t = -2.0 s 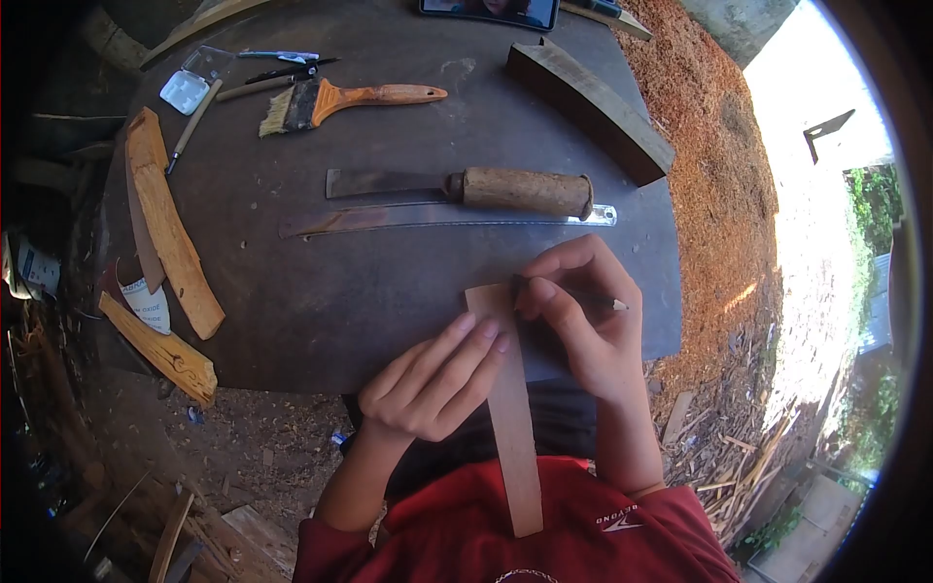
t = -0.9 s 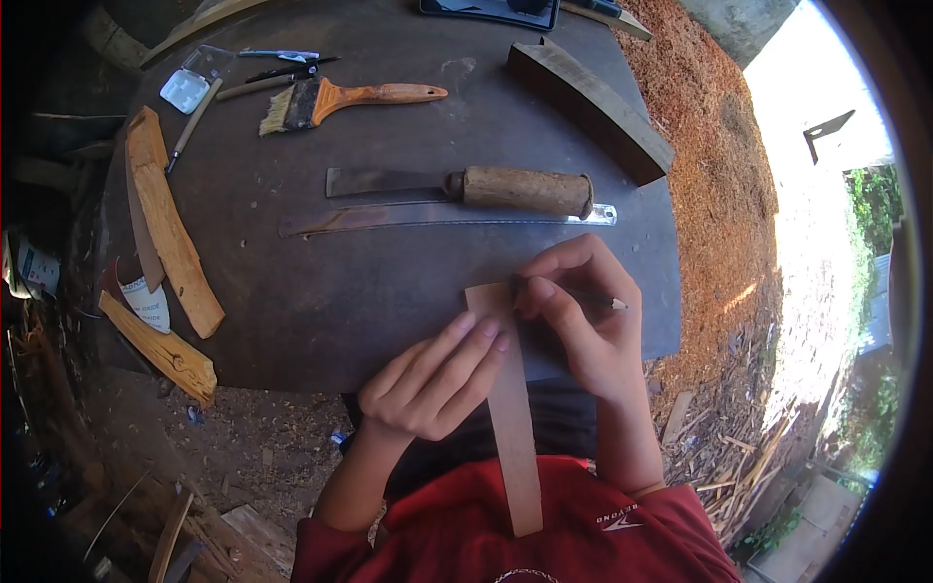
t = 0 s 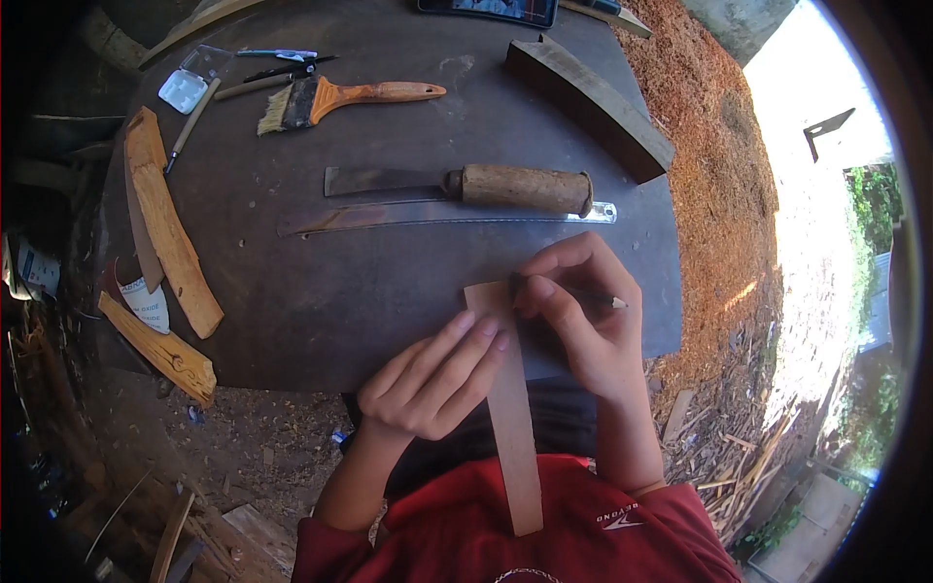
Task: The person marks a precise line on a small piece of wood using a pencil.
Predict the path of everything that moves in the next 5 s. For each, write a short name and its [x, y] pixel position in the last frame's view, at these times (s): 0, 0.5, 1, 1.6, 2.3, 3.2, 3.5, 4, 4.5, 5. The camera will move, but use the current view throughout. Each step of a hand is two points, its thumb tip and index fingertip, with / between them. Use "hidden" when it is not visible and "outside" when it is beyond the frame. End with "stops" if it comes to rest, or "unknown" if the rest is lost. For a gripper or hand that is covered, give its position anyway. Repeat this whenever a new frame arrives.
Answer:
short black pencil: [579, 293] [579, 293] [579, 293] [578, 293] hidden [603, 281] [600, 281] [574, 286] [564, 298] [560, 295]

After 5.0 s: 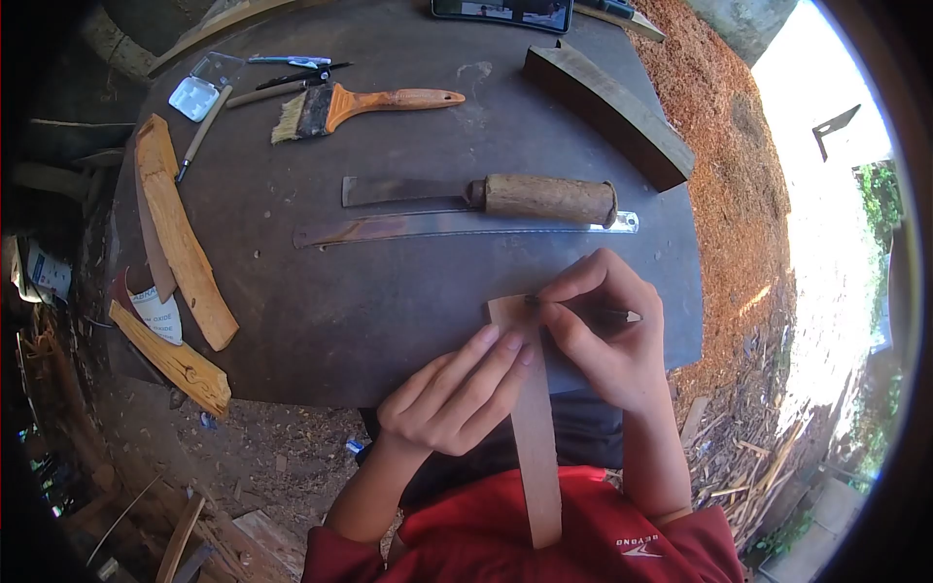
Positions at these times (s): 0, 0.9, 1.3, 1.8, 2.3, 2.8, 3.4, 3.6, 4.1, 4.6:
short black pencil: [586, 309] [584, 316] [617, 298] [571, 266] [578, 298] [593, 301] [582, 300] stops
left hand: [507, 363]/[523, 350] [507, 364]/[522, 348] [505, 359]/[524, 348] [496, 362]/[524, 349] [479, 371]/[522, 331] [486, 372]/[516, 344] [496, 371]/[515, 344] [497, 368]/[514, 345] stops
right hand: [549, 310]/[554, 300] [546, 318]/[551, 310] [574, 295]/[565, 291] [557, 293]/[559, 220] [556, 301]/[556, 280] [562, 299]/[566, 295] [552, 311]/[561, 296] stops

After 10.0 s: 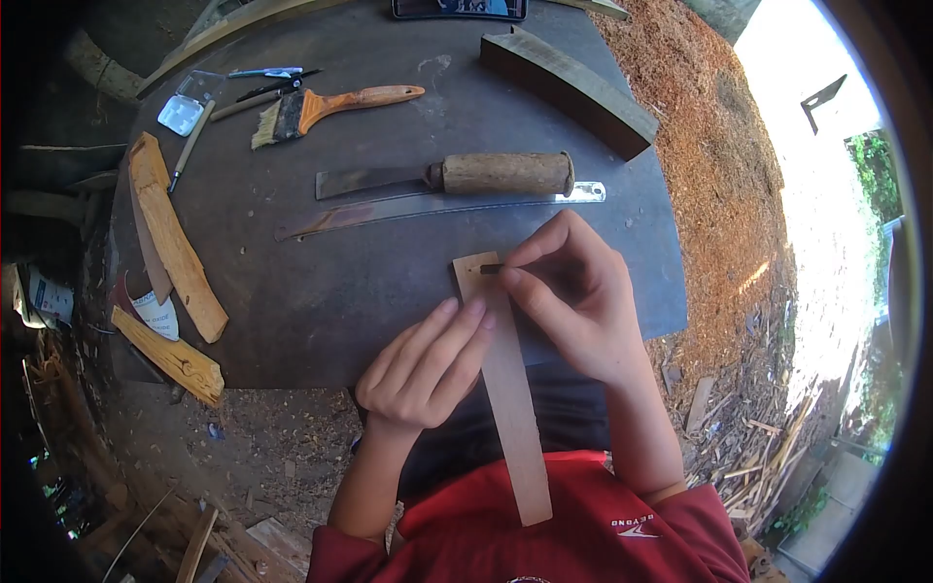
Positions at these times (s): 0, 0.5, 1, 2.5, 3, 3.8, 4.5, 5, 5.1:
short black pencil: [535, 268] [535, 267] [535, 270] [532, 272] [539, 279] [556, 273] [552, 263] [557, 270] [557, 272]

